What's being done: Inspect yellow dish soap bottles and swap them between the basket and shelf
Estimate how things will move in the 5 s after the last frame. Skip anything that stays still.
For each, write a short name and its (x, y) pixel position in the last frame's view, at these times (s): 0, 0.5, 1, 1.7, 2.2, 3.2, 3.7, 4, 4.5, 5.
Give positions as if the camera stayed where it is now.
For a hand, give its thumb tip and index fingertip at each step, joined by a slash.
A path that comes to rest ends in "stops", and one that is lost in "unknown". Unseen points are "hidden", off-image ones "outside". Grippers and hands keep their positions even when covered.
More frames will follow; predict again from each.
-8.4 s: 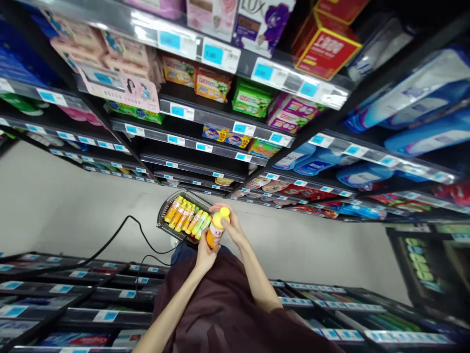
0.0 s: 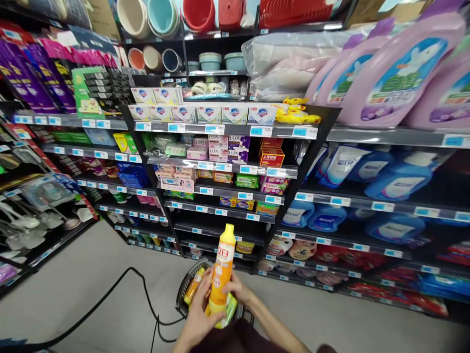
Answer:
yellow dish soap bottle: (222, 271) (221, 265) (253, 266) (263, 272) (263, 267) (261, 265) (261, 265) (259, 265) (261, 265) (264, 271)
left hand: (225, 311)/(215, 271) (237, 312)/(208, 278) (239, 315)/(241, 295) (244, 318)/(248, 299) (251, 321)/(245, 293) (249, 320)/(244, 292) (248, 320)/(244, 291) (248, 319)/(244, 290) (249, 322)/(245, 296) (253, 330)/(254, 320)
right hand: (222, 290)/(211, 275) (228, 292)/(216, 273) (261, 288)/(245, 273) (276, 290)/(252, 281) (276, 284)/(254, 277) (275, 283)/(253, 277) (275, 282)/(253, 277) (274, 281)/(252, 276) (273, 281)/(250, 279) (270, 279)/(250, 279)

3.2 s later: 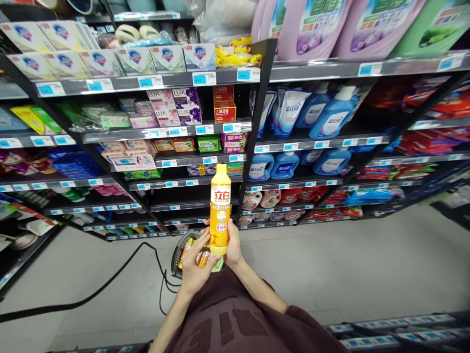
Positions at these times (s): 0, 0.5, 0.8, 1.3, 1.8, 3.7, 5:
yellow dish soap bottle: (220, 210) (219, 210) (218, 210) (220, 210) (222, 214) (225, 224) (230, 213)
left hand: (216, 254)/(209, 235) (215, 254)/(209, 235) (215, 254)/(209, 235) (216, 255)/(209, 238) (218, 259)/(215, 251) unknown
right hand: (229, 218)/(212, 221) (230, 217)/(212, 221) (229, 218)/(212, 221) (230, 218)/(210, 223) (228, 218)/(210, 223) (236, 212)/(214, 207) (241, 207)/(221, 198)

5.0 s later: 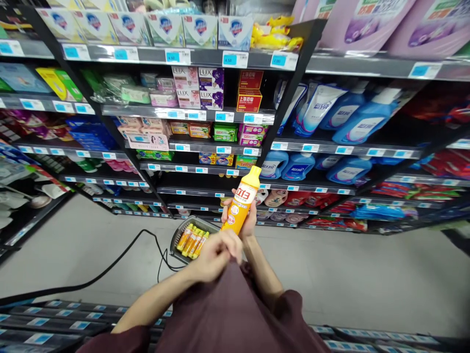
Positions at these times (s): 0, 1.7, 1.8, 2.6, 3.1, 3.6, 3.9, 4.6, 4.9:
yellow dish soap bottle: (240, 204) (227, 222) stops
left hand: (236, 261)/(236, 270) (227, 265)/(234, 266) (224, 263)/(231, 265) (213, 243)/(231, 257) (220, 252)/(230, 256) (228, 267)/(231, 258) stops
right hand: (252, 200)/(233, 189) (235, 207)/(214, 206) (237, 207)/(216, 204) (237, 207)/(222, 202) (240, 206)/(218, 204) stops

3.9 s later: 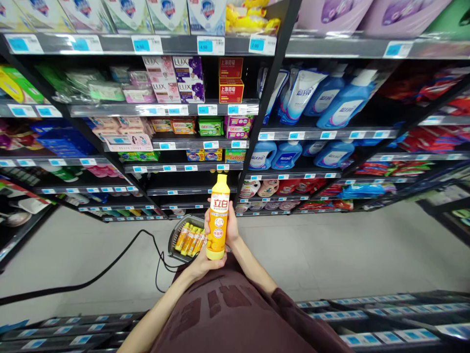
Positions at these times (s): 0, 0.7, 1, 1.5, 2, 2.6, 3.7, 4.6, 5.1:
yellow dish soap bottle: (218, 218) (218, 217) (218, 217) (219, 217) (218, 217) (218, 215) (223, 223) (227, 225) (228, 226)
right hand: (230, 200)/(208, 204) (229, 201)/(208, 204) (229, 201)/(209, 203) (230, 201)/(210, 203) (230, 200)/(209, 207) (229, 199)/(209, 200) (231, 213)/(216, 211) (239, 202)/(229, 202) (244, 201)/(227, 203)

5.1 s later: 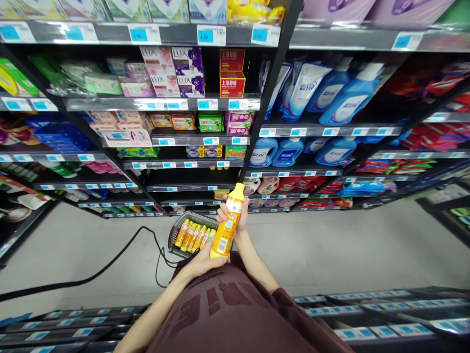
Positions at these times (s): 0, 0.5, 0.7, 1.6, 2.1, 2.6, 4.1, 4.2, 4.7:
left hand: (228, 260)/(228, 249) (227, 258)/(227, 249) (226, 257)/(227, 250) (229, 253)/(224, 236) (225, 253)/(224, 243) (228, 263)/(229, 251) (230, 259)/(228, 249) stops
right hand: (244, 198)/(227, 200) (247, 195)/(223, 192) (246, 195)/(223, 192) (243, 195)/(225, 192) (242, 196)/(225, 192) (250, 199)/(232, 190) stops

